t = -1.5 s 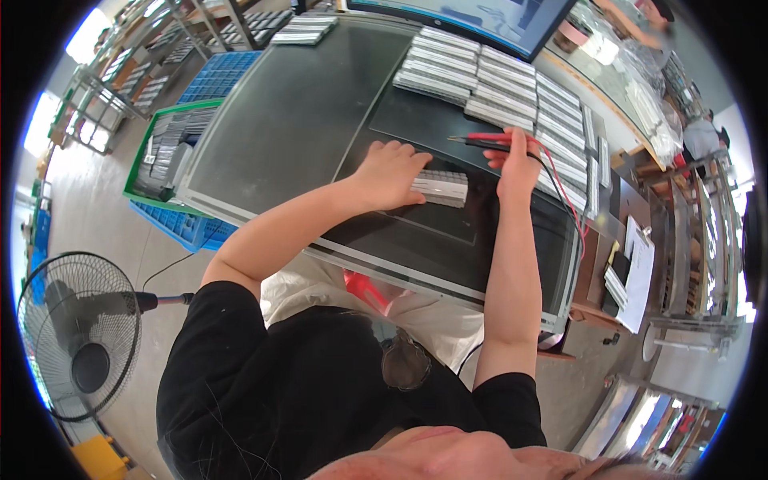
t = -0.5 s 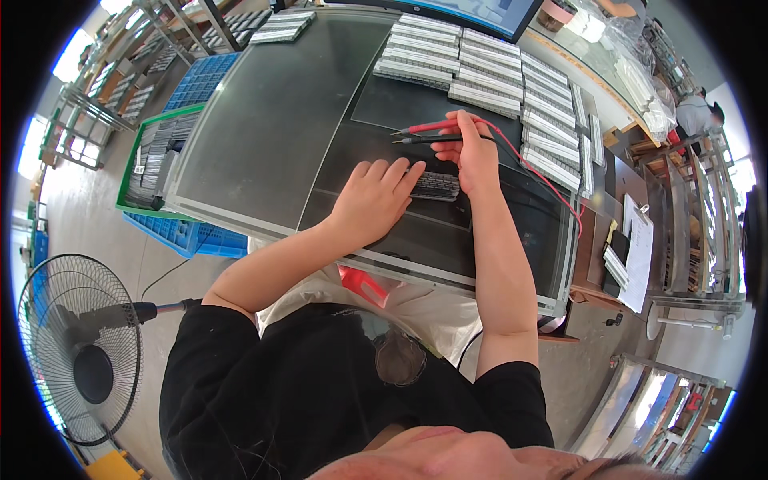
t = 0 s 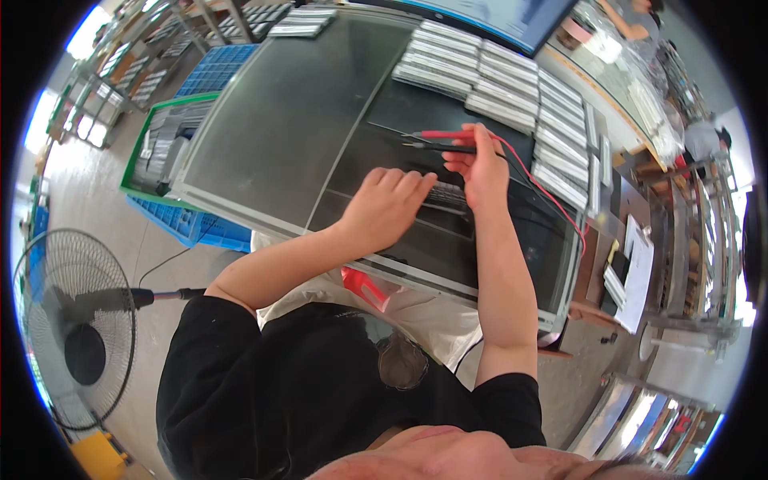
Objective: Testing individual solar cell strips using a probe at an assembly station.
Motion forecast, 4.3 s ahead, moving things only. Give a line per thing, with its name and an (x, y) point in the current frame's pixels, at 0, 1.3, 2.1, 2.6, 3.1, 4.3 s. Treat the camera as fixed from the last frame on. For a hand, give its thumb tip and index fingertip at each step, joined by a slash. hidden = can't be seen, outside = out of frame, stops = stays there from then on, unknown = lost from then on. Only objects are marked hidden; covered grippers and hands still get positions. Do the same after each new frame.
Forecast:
red and black test probes: (449, 140) (474, 139) (472, 139) (470, 139) (446, 148) (451, 151)
small stack of solar cell strips: (432, 193) (394, 181) (428, 198) (432, 202) (431, 207) (285, 146)
left hand: (413, 206)/(430, 177) (356, 182)/(380, 156) (408, 201)/(425, 177) (408, 210)/(431, 188) (405, 216)/(430, 188) (273, 153)/(286, 132)
right hand: (483, 127)/(467, 130) (502, 129)/(486, 130) unknown

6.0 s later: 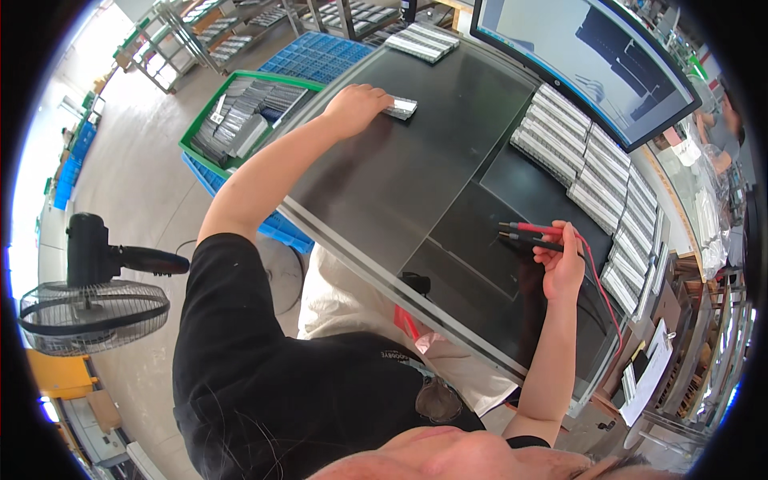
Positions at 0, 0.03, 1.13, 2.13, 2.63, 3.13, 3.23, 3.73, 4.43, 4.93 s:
red and black test probes: (536, 235) (536, 236) (537, 242) (520, 244) (525, 236) (524, 239) (525, 239) (526, 236) (519, 241) (526, 238)
small stack of solar cell strips: (390, 104) (392, 100) (402, 58) stops
thick stack of solar cell strips: (541, 160) (541, 160) (541, 160) (544, 162) (543, 166) (539, 176) (539, 182) (537, 186) (547, 196) (545, 188)
left hand: (376, 110)/(385, 104) (378, 104)/(388, 98) (410, 125)/(421, 115) (529, 166)/(541, 153) (522, 163)/(535, 154) (517, 172)/(532, 163) (514, 179)/(529, 169) (512, 183)/(529, 170) (525, 194)/(543, 176) (522, 189)/(541, 173)
right hand: (571, 226)/(556, 224) (571, 227)/(556, 225) (571, 232)/(556, 229) (544, 223)/(528, 229) (541, 216)/(527, 226) (542, 218)/(527, 229) (543, 219)/(528, 230) (544, 217)/(529, 226) (545, 222)/(530, 228) (561, 222)/(542, 224)

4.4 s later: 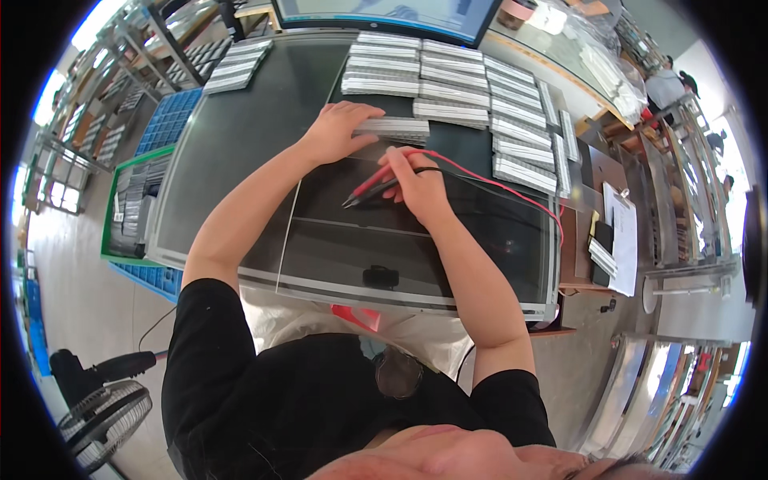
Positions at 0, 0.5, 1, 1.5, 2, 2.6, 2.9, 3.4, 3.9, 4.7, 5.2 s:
red and black test probes: (377, 184) (383, 177) (422, 150) (422, 149) (429, 142) (431, 141) (428, 147) (426, 145) (428, 142) (426, 146) (435, 141)
silver solar cell strip: hidden (386, 123) (382, 161) (383, 161) (383, 202) (381, 202) (381, 202) (381, 202) hidden hidden hidden
silver solar cell strip: hidden hidden hidden hidden hidden (386, 121) (384, 156) (385, 156) (381, 201) stops
left hand: (372, 139)/(380, 113) (364, 136)/(374, 112) (360, 170)/(370, 147) (360, 170)/(369, 147) (360, 209)/(372, 182) (364, 131)/(371, 108) (361, 164)/(370, 140) (361, 165)/(367, 146) (362, 193)/(370, 169) (362, 164)/(370, 140) (364, 167)/(374, 146)
right hand: (390, 153)/(383, 166) (407, 144)/(394, 156) (445, 128)/(432, 134) (446, 128)/(432, 133) (463, 125)/(444, 130) (462, 127)/(446, 129) (446, 129)/(434, 133) (445, 128)/(433, 132) (461, 126)/(444, 129) (449, 126)/(436, 132) (464, 125)/(449, 128)

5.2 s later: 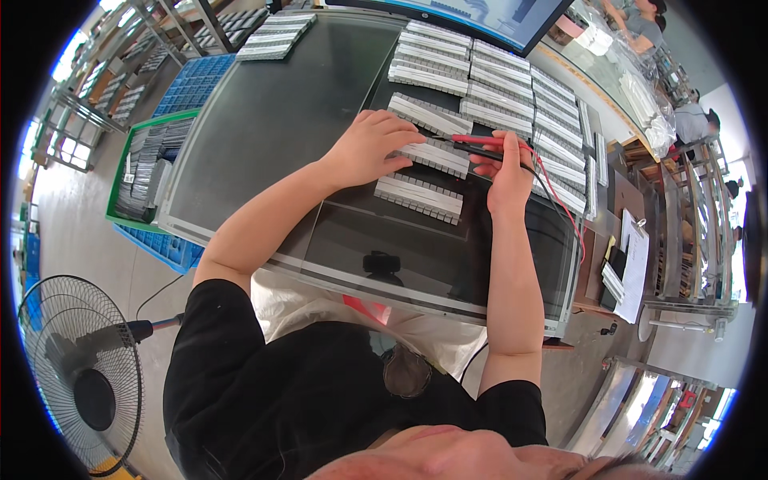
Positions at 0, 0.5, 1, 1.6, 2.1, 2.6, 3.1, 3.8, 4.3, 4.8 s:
silver solar cell strip: (430, 156) (430, 118) (426, 154) (424, 176) (419, 197) (419, 197) (419, 197) hidden hidden hidden
silver solar cell strip: hidden hidden hidden hidden (431, 117) (428, 154) (426, 155) (419, 195) stops
silver solar cell strip: hidden hidden hidden hidden hidden hidden hidden (431, 117) (424, 149) (423, 171)
left hand: (405, 160)/(420, 140) (408, 124)/(422, 99) (401, 160)/(411, 143) (397, 180)/(408, 159) (409, 132)/(417, 106) (403, 158)/(414, 134) (399, 160)/(411, 137) (401, 134)/(411, 108) (397, 155)/(409, 131) unknown
right hand: (512, 135)/(496, 135) (529, 138)/(512, 133) (493, 135)/(478, 137) (508, 134)/(490, 135) (504, 134)/(489, 134) (495, 135)/(480, 137) (496, 133)/(480, 135) (503, 133)/(486, 135) (500, 133)/(485, 135) (490, 134)/(477, 137)

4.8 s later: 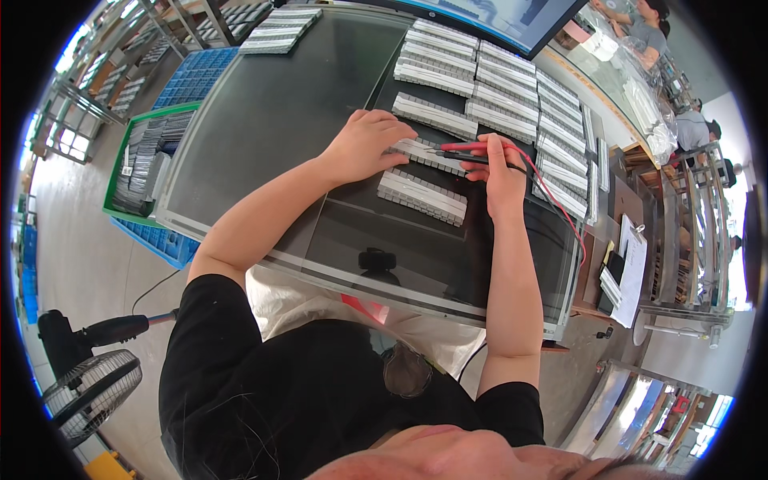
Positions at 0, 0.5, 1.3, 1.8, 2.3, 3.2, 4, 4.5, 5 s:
silver solar cell strip: (426, 172) (424, 196) (421, 196) (421, 196) hidden hidden hidden hidden hidden
silver solar cell strip: hidden (435, 114) (433, 143) (431, 154) (422, 197) (421, 196) (421, 196) hidden hidden
silver solar cell strip: hidden hidden hidden hidden (433, 115) (435, 139) (432, 156) (430, 179) (421, 195)

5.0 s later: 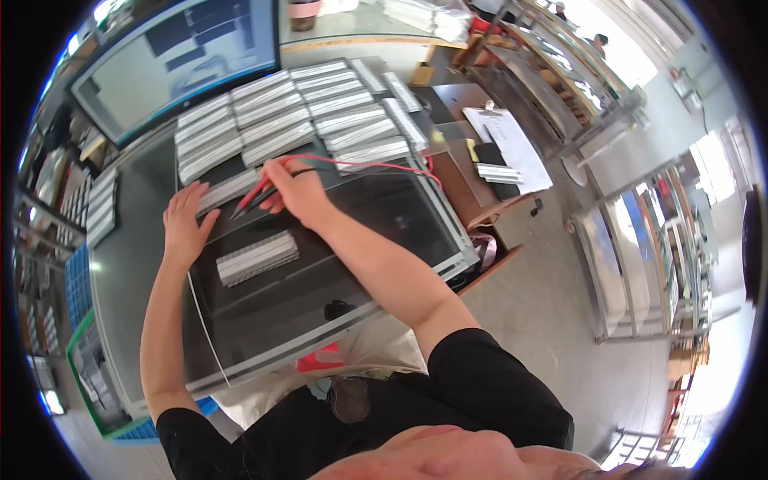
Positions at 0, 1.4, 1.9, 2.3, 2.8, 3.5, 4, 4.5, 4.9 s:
red and black test probes: (262, 190) (271, 189) (273, 182) (274, 182) (274, 185) (276, 180) (278, 178) (277, 179) (276, 186)
silver solar cell strip: (228, 191) (247, 218) (262, 252) (262, 255) (262, 255) (262, 255) hidden hidden hidden
silver solar cell strip: hidden hidden (228, 187) (231, 188) (242, 212) (243, 215) (262, 254) stops
silver solar cell strip: hidden hidden hidden hidden hidden (226, 194) (226, 194) (234, 206) (241, 223)
left hand: (213, 213)/(205, 186) (234, 237)/(228, 213) (249, 271)/(244, 244) (225, 209)/(218, 185) (233, 228)/(225, 202) (234, 236)/(227, 209) (237, 244)/(230, 215) (227, 218)/(224, 196) (235, 234)/(226, 211)
right hand: (269, 163)/(264, 175) (278, 162)/(273, 171) (284, 153)/(277, 164) (284, 154)/(278, 165) (283, 157)/(276, 166) (285, 154)/(278, 164) (289, 150)/(281, 162) (288, 151)/(281, 162) (281, 160)/(277, 170)

